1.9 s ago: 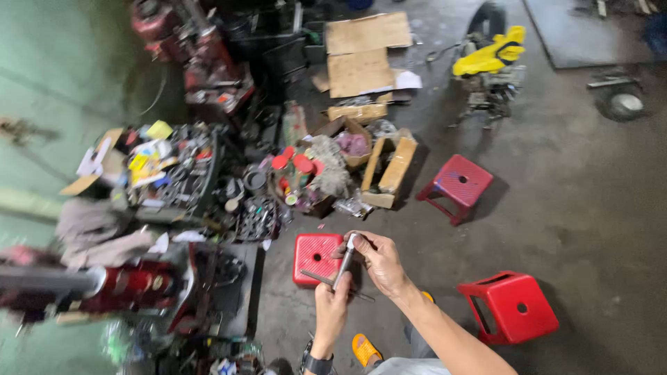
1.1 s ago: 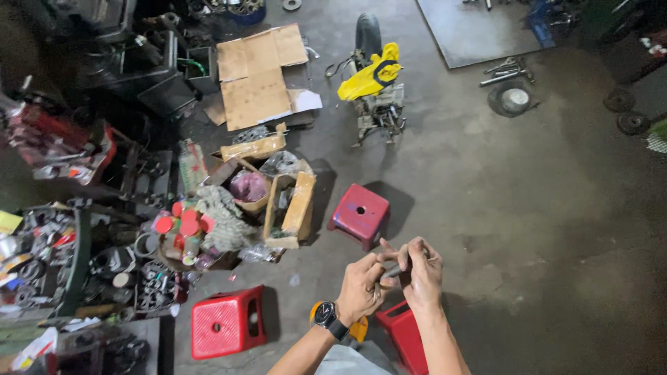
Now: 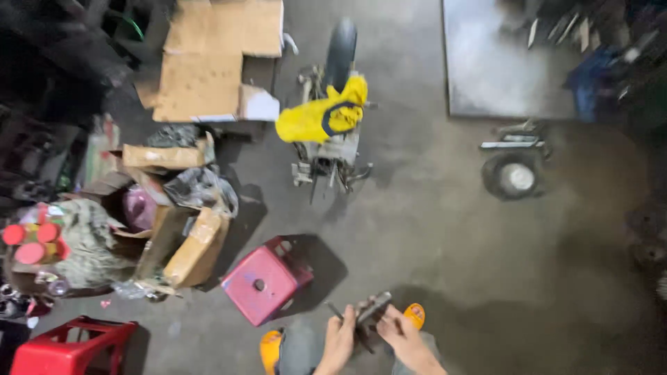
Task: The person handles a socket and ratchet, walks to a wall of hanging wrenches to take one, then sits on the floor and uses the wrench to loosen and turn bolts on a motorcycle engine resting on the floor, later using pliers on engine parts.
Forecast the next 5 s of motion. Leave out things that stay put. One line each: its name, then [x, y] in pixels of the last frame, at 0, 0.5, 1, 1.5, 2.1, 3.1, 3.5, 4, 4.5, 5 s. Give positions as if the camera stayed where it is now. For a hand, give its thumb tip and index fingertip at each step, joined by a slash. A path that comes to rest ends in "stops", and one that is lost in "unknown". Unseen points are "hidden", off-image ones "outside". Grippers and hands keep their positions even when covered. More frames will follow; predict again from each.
T-handle tap wrench: [370, 310] [374, 243] [361, 249] [362, 249] [361, 250] [360, 254] [359, 248] [360, 245] [361, 247] [357, 252]
small steel threading tap: hidden [334, 247] [336, 231] [340, 236] [346, 240] [348, 246] [350, 232] [359, 226] [368, 228] [361, 235]
left hand: [351, 308]/[364, 325] [331, 241]/[331, 233] [334, 232]/[331, 222] [335, 236]/[337, 229] [343, 240]/[347, 237] [347, 246]/[350, 246] [350, 241]/[353, 229] [363, 254]/[361, 253] stops
right hand: [378, 325]/[373, 305] [372, 247]/[377, 244] [358, 254]/[360, 247] [359, 254]/[364, 249] [359, 255]/[363, 251] [358, 258]/[360, 256] [357, 252]/[359, 249] [359, 246]/[358, 238] [360, 243]/[357, 234] [358, 252]/[355, 235]

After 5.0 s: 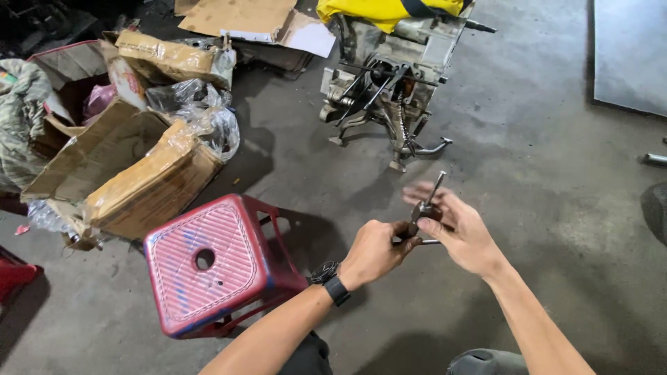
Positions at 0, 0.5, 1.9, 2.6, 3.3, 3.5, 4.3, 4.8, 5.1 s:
T-handle tap wrench: [414, 226] [419, 228] [372, 228] [366, 188] [373, 160] [373, 154] [369, 144] stops
small steel threading tap: [436, 186] [437, 188] [367, 183] [370, 154] [380, 133] [380, 129] stops
left hand: [420, 241]/[412, 233] [423, 244]/[413, 239] [334, 222]/[340, 214] [363, 183]/[373, 186] [367, 157]/[365, 164] [368, 147]/[365, 157] [364, 138]/[371, 141] stops
right hand: [419, 222]/[422, 184] [424, 216]/[421, 200] [363, 199]/[362, 206] [371, 229]/[382, 179] [360, 157]/[374, 152] [363, 151]/[377, 144] [356, 142]/[371, 127] [359, 136]/[368, 138] [359, 135]/[369, 137]

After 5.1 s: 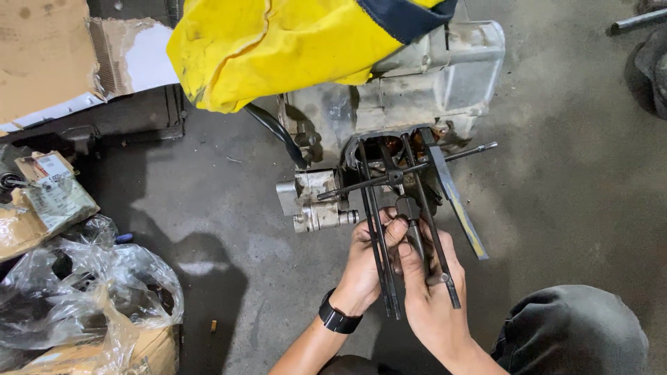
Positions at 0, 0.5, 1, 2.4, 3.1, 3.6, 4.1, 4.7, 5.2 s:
T-handle tap wrench: [415, 232] [412, 247] [418, 238] [491, 234] stops
small steel threading tap: [401, 192] hidden hidden [471, 207] [477, 207] stops
thin dark metal rod: [407, 171] [407, 171] [407, 171] [407, 171] [409, 160] [499, 219] [404, 224] [404, 224] hidden
left hand: [401, 222]/[406, 220] [398, 236]/[405, 231] [410, 249]/[425, 237] [358, 311]/[364, 292] outside/[554, 357] unknown
right hand: [406, 244]/[411, 226] [397, 287]/[414, 247] [423, 278]/[432, 237] [519, 257]/[489, 230] [538, 188]/[529, 174] [543, 220]/[537, 225] [489, 229]/[484, 214] [571, 169]/[571, 174] unknown

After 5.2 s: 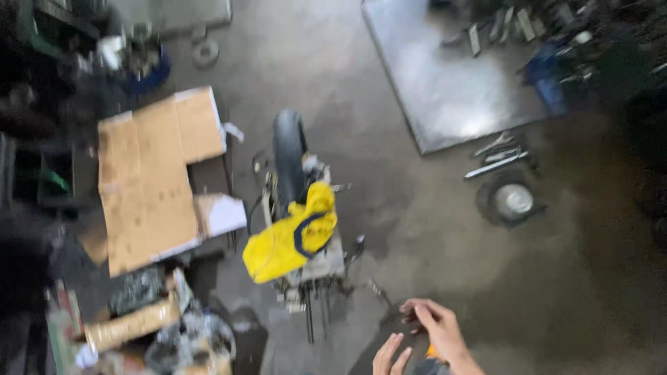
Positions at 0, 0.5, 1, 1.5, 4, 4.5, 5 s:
left hand: [408, 357]/[410, 352] [589, 69]/[586, 28] [445, 8]/[436, 4] outside outside unknown
right hand: [419, 306]/[407, 305] [663, 99]/[589, 106] outside outside outside outside outside

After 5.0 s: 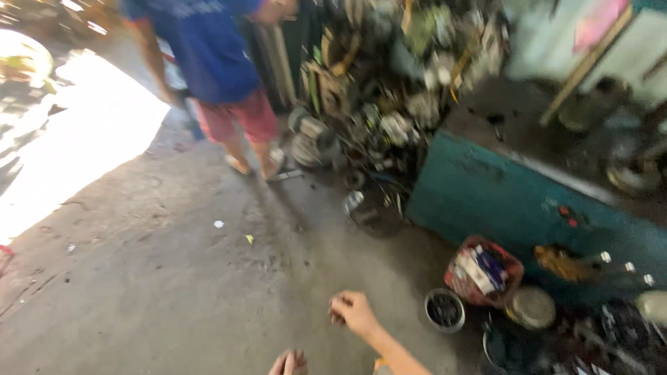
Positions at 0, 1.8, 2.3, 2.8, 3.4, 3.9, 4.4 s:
long-handled silver pliers: hidden [380, 13] [386, 11] [399, 21] [345, 39] [321, 53] [389, 155]
left hand: [289, 342]/[294, 342] [376, 25]/[371, 21] [371, 24]/[371, 26] [383, 23]/[386, 21] [329, 57]/[329, 66] [313, 48]/[310, 53] [414, 175]/[412, 190]

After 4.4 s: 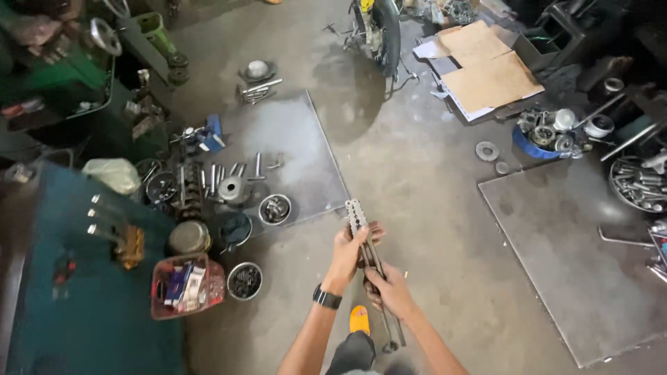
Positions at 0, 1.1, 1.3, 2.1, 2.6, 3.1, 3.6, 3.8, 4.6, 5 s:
long-handled silver pliers: [369, 255] [329, 40] outside outside outside outside outside outside [325, 5] [328, 14]
left hand: [363, 225]/[369, 221] [293, 62]/[295, 69] [274, 30]/[279, 37] outside outside [318, 2]/[323, 6] outside outside [325, 4]/[327, 6] [320, 4]/[323, 5]
right hand: [369, 267]/[369, 272] [327, 53]/[328, 61] [308, 8]/[305, 14] outside outside outside outside outside [306, 13]/[310, 17] [307, 31]/[311, 32]

